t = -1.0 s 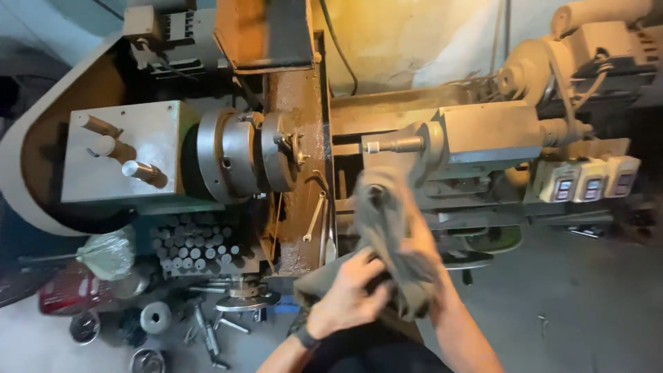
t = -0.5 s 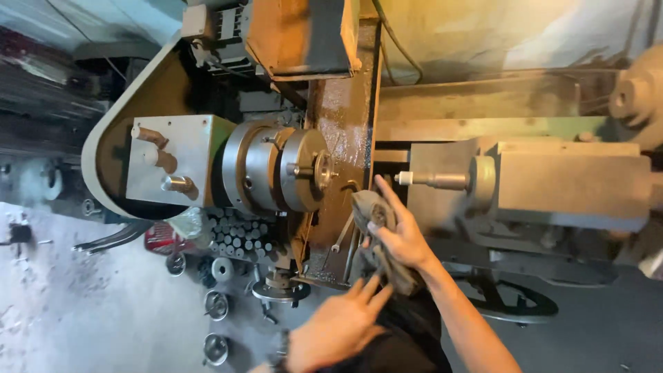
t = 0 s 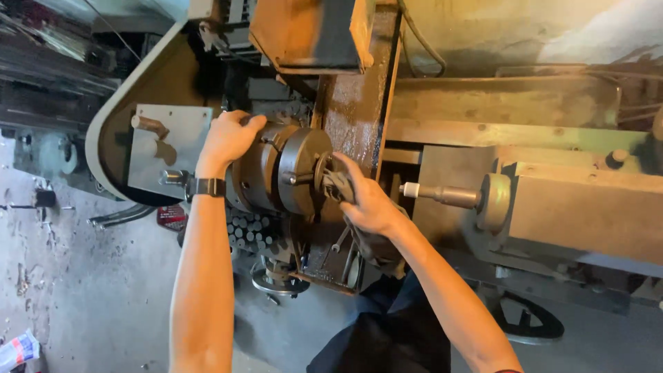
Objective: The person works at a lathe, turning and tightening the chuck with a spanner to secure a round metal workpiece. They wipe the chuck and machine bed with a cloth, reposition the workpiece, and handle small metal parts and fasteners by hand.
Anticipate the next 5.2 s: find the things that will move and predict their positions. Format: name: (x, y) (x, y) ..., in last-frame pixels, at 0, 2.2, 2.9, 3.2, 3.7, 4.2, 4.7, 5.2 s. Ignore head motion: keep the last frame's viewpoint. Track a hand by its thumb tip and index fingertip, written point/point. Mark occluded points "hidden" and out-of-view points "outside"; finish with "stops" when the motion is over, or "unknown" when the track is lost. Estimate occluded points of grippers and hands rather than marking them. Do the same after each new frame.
grey cloth rag: (352, 212) (231, 213) stops
strip of sandpaper: hidden hidden hidden hidden hidden hidden (560, 350) (459, 315)
round steel lathe chuck: (278, 170) (270, 142) stops
left hand: (263, 120)/(250, 122) (333, 325)/(317, 302) outside outside/(526, 357) (489, 371)/(493, 351) (422, 332)/(424, 317) (530, 354)/(538, 342) (450, 319)/(457, 311)
right hand: (346, 204)/(339, 152) (398, 265)/(394, 257) (631, 287)/outside (625, 281)/outside (597, 232)/(605, 224) (622, 239)/(632, 234) (573, 362)/(556, 344) (472, 328)/(463, 316)

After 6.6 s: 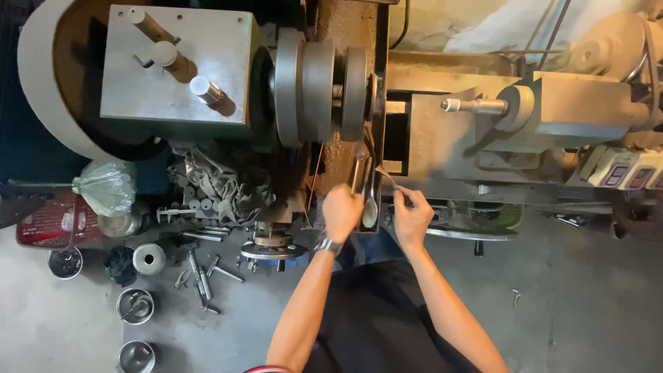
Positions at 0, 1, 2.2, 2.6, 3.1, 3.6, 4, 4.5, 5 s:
strip of sandpaper: (392, 182) (392, 183) (382, 112) (377, 112) (380, 119) (383, 118) (384, 115) (381, 119) hidden
left hand: (352, 194)/(345, 194) (347, 212)/(343, 213) (265, 82)/(216, 64) (279, 64)/(227, 44) (281, 61)/(232, 42) (283, 62)/(232, 42) (282, 64)/(231, 45) (282, 59)/(231, 42) (287, 66)/(234, 48)
right hand: (399, 191)/(400, 186) (404, 188)/(397, 188) (391, 124)/(385, 110) (384, 130)/(375, 110) (387, 132)/(372, 122) (392, 128)/(370, 115) (393, 122)/(373, 116) (390, 124)/(370, 118) (399, 123)/(393, 118)

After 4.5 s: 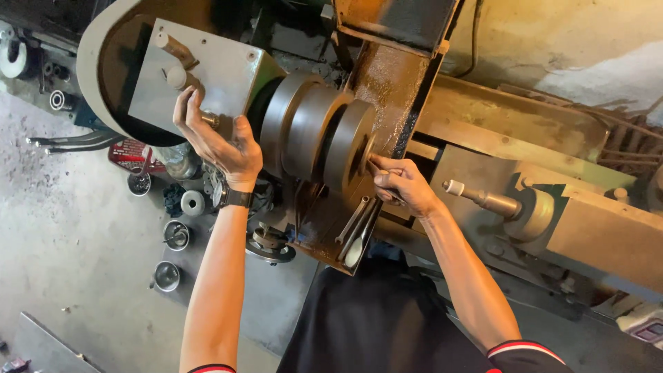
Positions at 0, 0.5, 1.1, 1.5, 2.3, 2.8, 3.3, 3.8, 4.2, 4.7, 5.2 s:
strip of sandpaper: (373, 168) hidden hidden hidden (374, 166) (375, 169) (404, 201) (388, 274) (376, 270) (420, 206) (400, 170)
left hand: (240, 113)/(196, 90) (243, 121)/(192, 99) (257, 124)/(200, 103) (240, 126)/(188, 105) (241, 121)/(194, 95) (243, 122)/(196, 96) (261, 213)/(252, 193) (376, 277)/(377, 270) (368, 286)/(369, 285) (311, 234)/(311, 225) (243, 127)/(202, 113)
right hand: (378, 178)/(364, 163) (391, 178)/(388, 170) (399, 175)/(382, 153) (388, 180)/(378, 168) (378, 182)/(363, 160) (380, 185)/(365, 163) (415, 227)/(406, 205) (401, 268)/(388, 266) (397, 265)/(387, 260) (422, 215)/(417, 211) (414, 182)/(403, 175)

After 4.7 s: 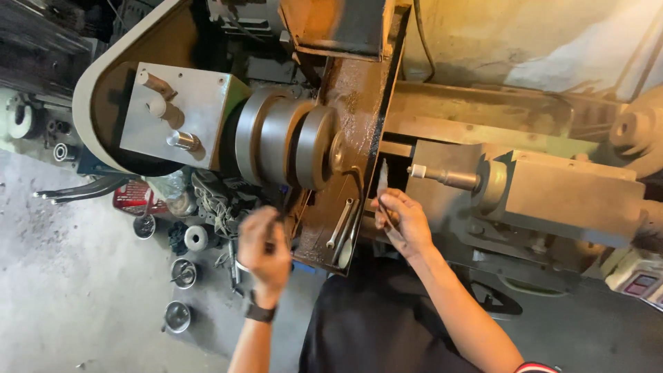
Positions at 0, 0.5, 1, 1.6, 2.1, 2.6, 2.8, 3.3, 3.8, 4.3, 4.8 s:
strip of sandpaper: (383, 192) (361, 162) (345, 156) stops
left hand: (276, 222)/(273, 212) (203, 132)/(165, 124) (216, 121)/(174, 106) (220, 121)/(178, 104) (219, 125)/(181, 105) stops
right hand: (385, 199)/(381, 197) (375, 170)/(366, 167) (352, 161)/(345, 151) (348, 175)/(338, 149) (347, 170)/(335, 164) (347, 172)/(331, 155) stops

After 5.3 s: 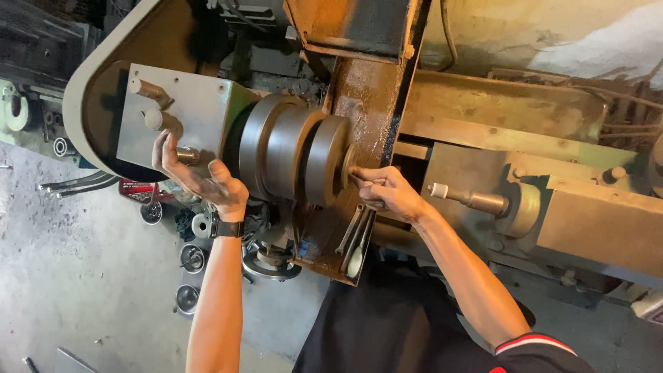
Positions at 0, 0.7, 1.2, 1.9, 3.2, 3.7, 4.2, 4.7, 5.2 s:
grey cloth rag: (259, 219) hidden hidden hidden (182, 330) (439, 328) (384, 197) (377, 205) (383, 210)
strip of sandpaper: (356, 177) (415, 215) (648, 305) hidden hidden hidden hidden hidden hidden
left hand: (214, 165)/(171, 133) (243, 234)/(210, 219) (450, 336)/(462, 317) (369, 303)/(371, 286) outside (390, 370)/(390, 331) (356, 283)/(354, 260) (289, 77)/(281, 62) (291, 87)/(286, 83)
right hand: (361, 193)/(346, 181) (427, 243)/(423, 218) (657, 335)/(659, 334) (608, 305)/(623, 292) outside/(236, 337) (415, 353)/(422, 308) (380, 204)/(387, 163) (370, 193)/(368, 153) (373, 184)/(369, 153)

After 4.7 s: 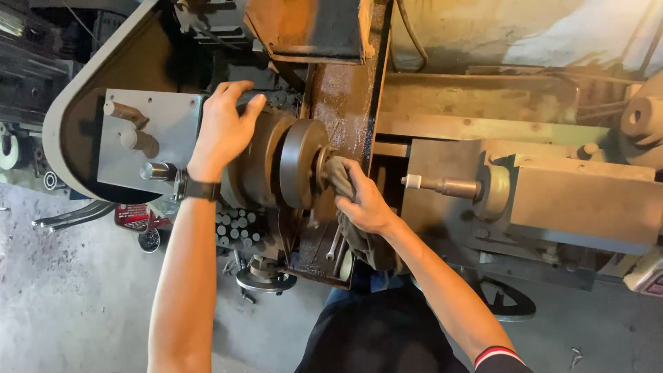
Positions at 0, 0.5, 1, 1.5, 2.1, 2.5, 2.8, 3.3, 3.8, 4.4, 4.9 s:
grey cloth rag: (354, 212) (361, 217) (383, 289) (256, 253) (226, 204) (228, 230) (228, 230) (228, 230) (228, 230) hidden hidden
small shiny metal gear: (155, 171) (155, 171) (155, 171) (155, 171) (167, 176) (245, 246) (328, 260) (350, 175) (345, 174) (345, 173) (335, 181)
round steel lathe chuck: (271, 160) (277, 158) (260, 176) (260, 176) (260, 176) (260, 176) (260, 176) (297, 157) (297, 158) (299, 156) (294, 162)
left hand: (256, 95)/(249, 82) (261, 104)/(258, 102) (295, 273)/(287, 253) (212, 289)/(216, 278) (194, 238)/(163, 229) (221, 276)/(198, 262) (306, 282)/(306, 251) (253, 137)/(263, 128) (259, 137)/(269, 132) (262, 140)/(271, 132) (259, 148)/(252, 120)
right hand: (341, 198)/(336, 161) (343, 190)/(338, 162) (332, 288)/(309, 255) (191, 371)/(176, 320) (151, 195)/(129, 170) (222, 262)/(226, 245) (328, 276)/(325, 251) (354, 183)/(356, 169) (350, 180)/(354, 160) (348, 179)/(353, 158) (363, 117)/(324, 130)

